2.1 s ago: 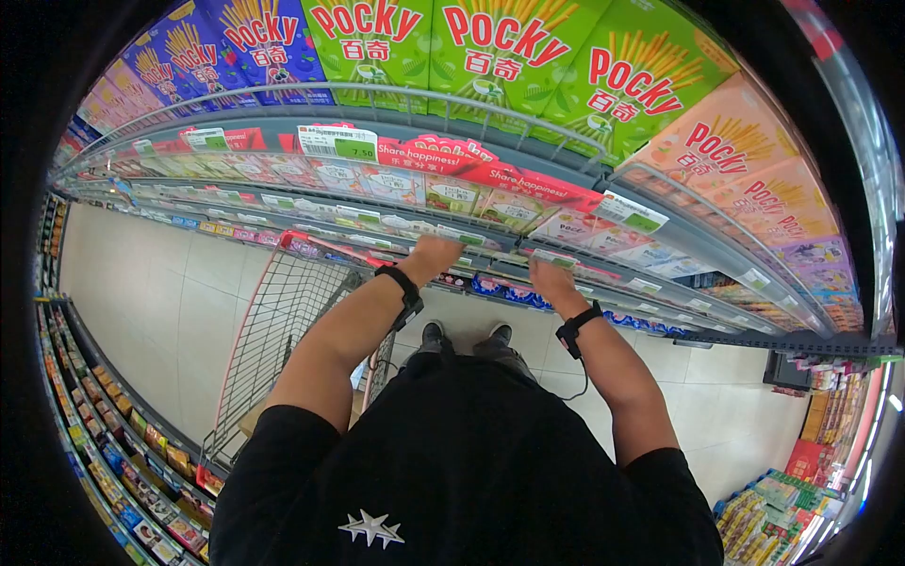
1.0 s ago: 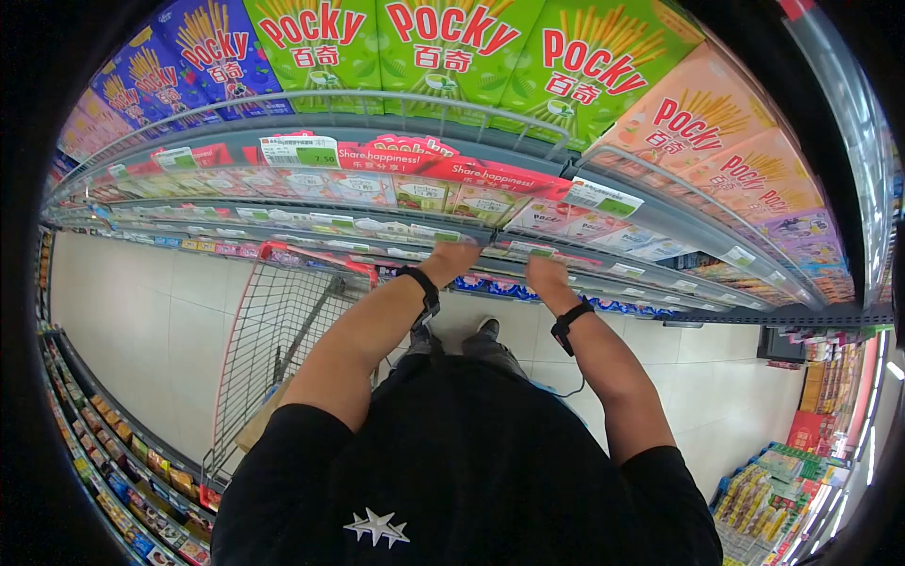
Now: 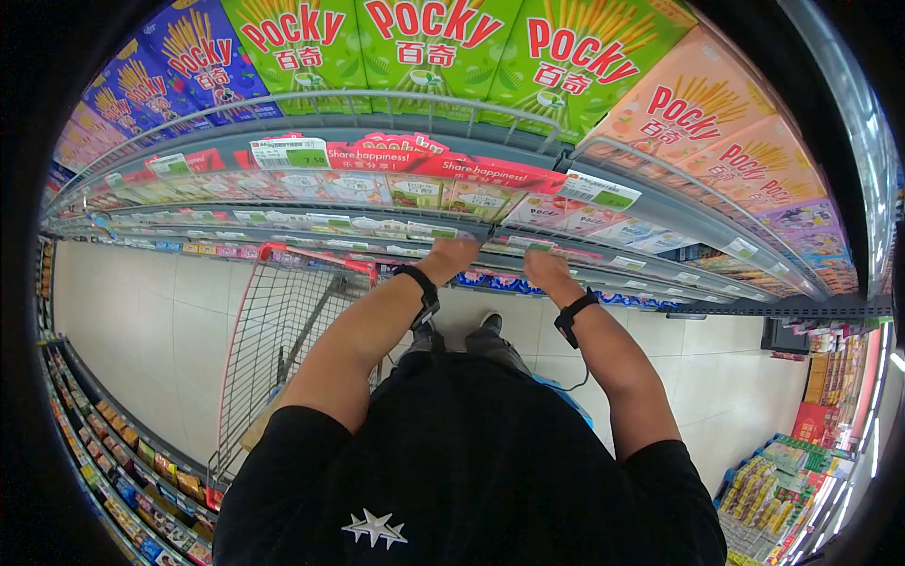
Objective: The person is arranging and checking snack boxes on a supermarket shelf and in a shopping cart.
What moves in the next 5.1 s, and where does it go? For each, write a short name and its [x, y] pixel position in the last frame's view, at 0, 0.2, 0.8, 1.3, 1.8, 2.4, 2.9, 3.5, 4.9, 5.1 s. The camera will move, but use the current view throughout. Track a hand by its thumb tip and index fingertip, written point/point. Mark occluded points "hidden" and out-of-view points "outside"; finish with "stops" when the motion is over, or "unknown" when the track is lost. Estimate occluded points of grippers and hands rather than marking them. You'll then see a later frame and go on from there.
white and light-blue Pocky box: hidden hidden hidden [350, 377] [350, 377] [350, 377] [351, 374] [372, 375] [599, 349] [628, 340]
left hand: [472, 249]/[475, 244] [479, 247]/[475, 243] [457, 271]/[455, 242] [416, 358]/[418, 347] [396, 427]/[396, 419] [349, 418]/[341, 409] [345, 386]/[327, 374] [361, 384]/[353, 377] [600, 382]/[590, 368] [636, 358]/[634, 326]
right hand: [525, 258]/[530, 260] [522, 253]/[529, 260] [526, 280]/[531, 251] [526, 361]/[530, 335] [525, 408]/[517, 401] [439, 417]/[433, 409] [423, 418]/[423, 414] [425, 413]/[423, 409] [637, 378]/[639, 356] [662, 369]/[666, 343]

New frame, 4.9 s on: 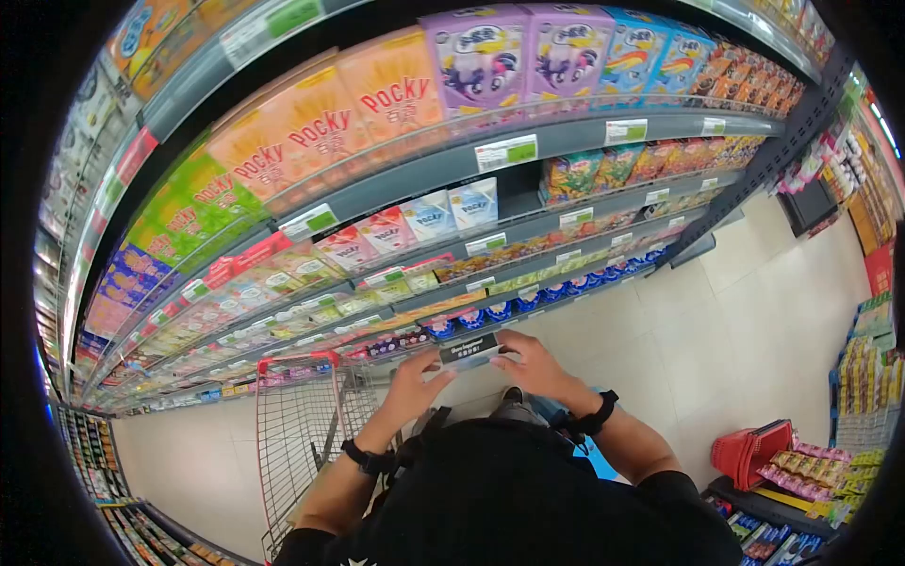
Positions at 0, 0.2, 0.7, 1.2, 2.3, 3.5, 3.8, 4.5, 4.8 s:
white and light-blue Pocky box: [470, 351] [500, 332] [502, 309] [503, 303] [534, 201] [521, 204] stops
left hand: [452, 377]/[441, 368] [482, 344]/[474, 316] [476, 288]/[480, 275] [473, 301]/[484, 281] [502, 213]/[500, 180] stops
right hand: [491, 362]/[487, 341] [524, 343]/[519, 316] [520, 290]/[520, 286] [505, 277]/[503, 254] [568, 188]/[557, 166] [547, 182]/[525, 166] [545, 177]/[527, 165] [530, 177]/[523, 165] [529, 176]/[524, 165]

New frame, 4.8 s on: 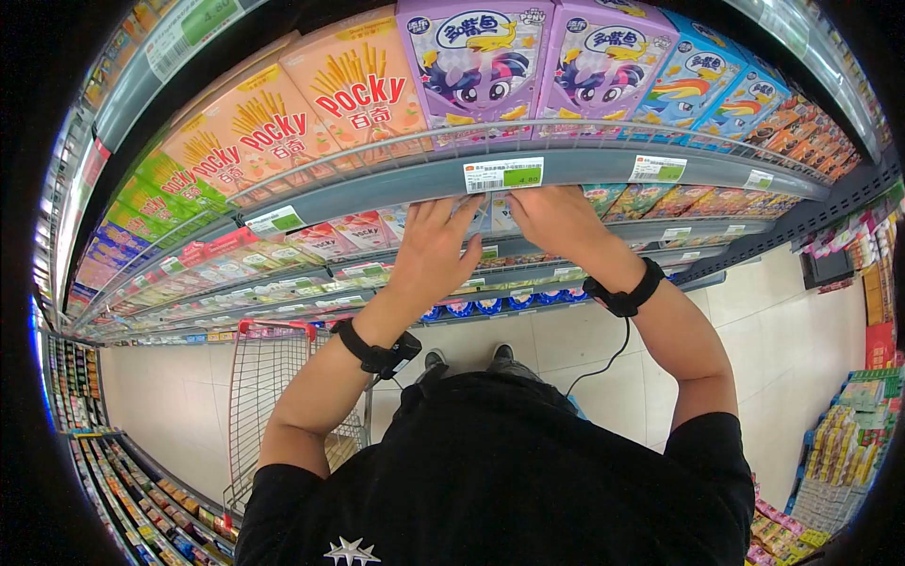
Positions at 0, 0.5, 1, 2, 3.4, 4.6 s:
wire shopping cart with red trim: [276, 393] [276, 393] [276, 393] [258, 423] [252, 389] [238, 451]
left hand: [475, 233]/[481, 193] [478, 237]/[484, 194] outside [317, 408]/[298, 385] [294, 423]/[286, 405] [281, 445]/[286, 448]
right hand: [511, 194]/[509, 179] [512, 202]/[510, 179] [535, 337]/[527, 320] [493, 494]/[495, 490] [486, 479]/[490, 473] [458, 476]/[462, 473]

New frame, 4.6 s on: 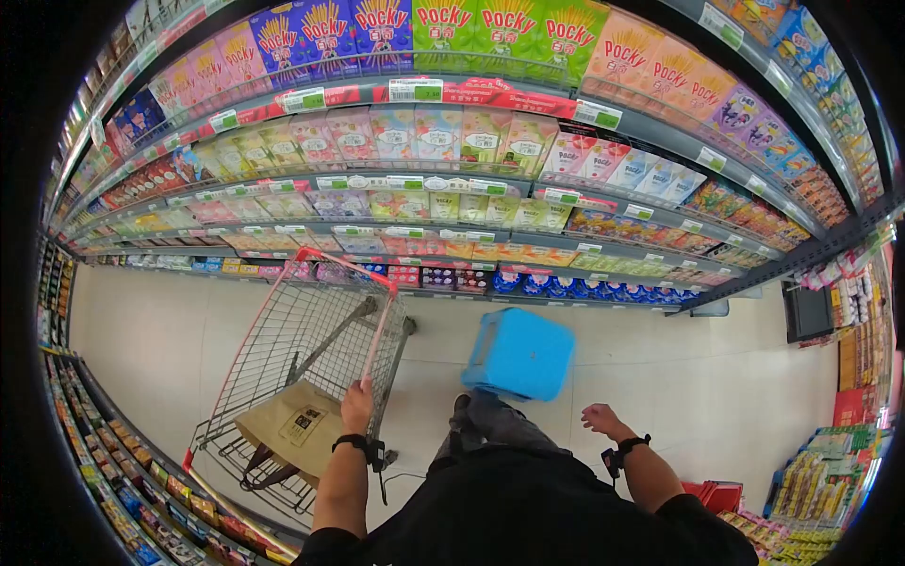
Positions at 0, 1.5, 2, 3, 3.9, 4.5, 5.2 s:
wire shopping cart with red trim: [304, 375] [257, 352] [242, 334] [253, 294] [268, 303] [249, 312] [259, 304]
left hand: [367, 374]/[363, 383] [311, 362]/[313, 367] [300, 352]/[298, 351] [365, 261]/[371, 248] [326, 327]/[316, 308] [322, 323]/[322, 316] [329, 323]/[326, 316]
right hand: [584, 411]/[582, 411] [526, 374]/[524, 375] [479, 350]/[481, 350] [533, 169]/[529, 151] [478, 280]/[474, 270] [436, 314]/[434, 307] [456, 289]/[455, 276]

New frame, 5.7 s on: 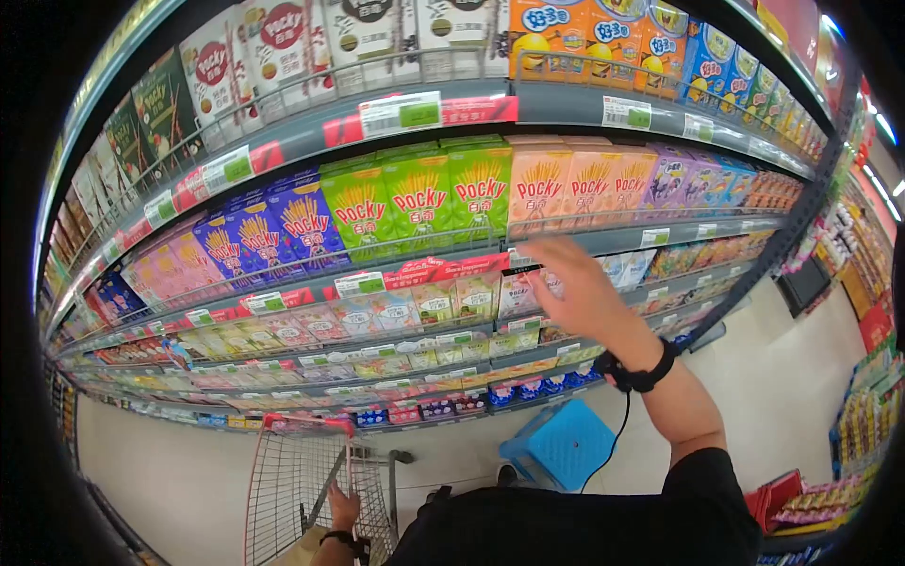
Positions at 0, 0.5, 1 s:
left hand: [355, 491]/[337, 476] [428, 429]/[430, 410] [404, 404]/[409, 383]
right hand: [536, 279]/[523, 249] [503, 178]/[492, 146] [494, 177]/[485, 146]

